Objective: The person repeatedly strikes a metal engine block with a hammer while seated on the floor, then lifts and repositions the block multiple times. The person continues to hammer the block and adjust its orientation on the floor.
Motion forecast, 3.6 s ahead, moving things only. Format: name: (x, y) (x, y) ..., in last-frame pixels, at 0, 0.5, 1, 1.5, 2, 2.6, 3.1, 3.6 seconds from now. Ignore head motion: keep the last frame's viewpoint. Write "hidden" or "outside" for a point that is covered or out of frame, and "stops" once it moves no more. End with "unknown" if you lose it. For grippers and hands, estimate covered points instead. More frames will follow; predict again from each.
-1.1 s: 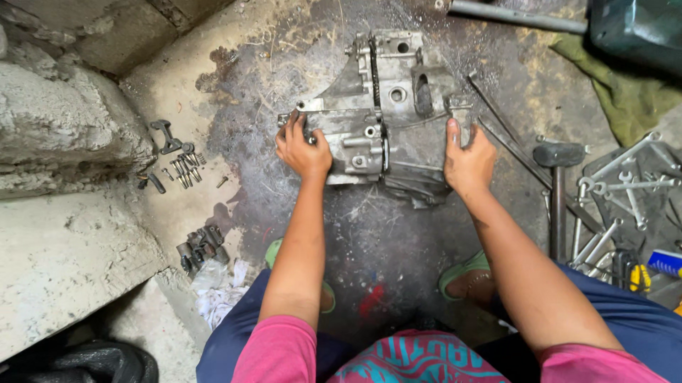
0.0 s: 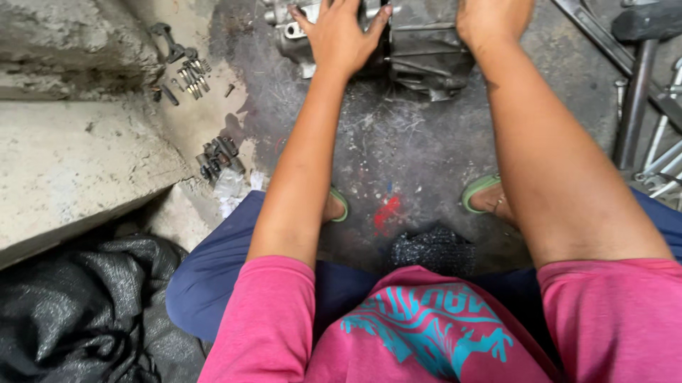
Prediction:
silver metal engine block casing: (389, 37) (390, 22) (392, 7) outside outside outside outside outside

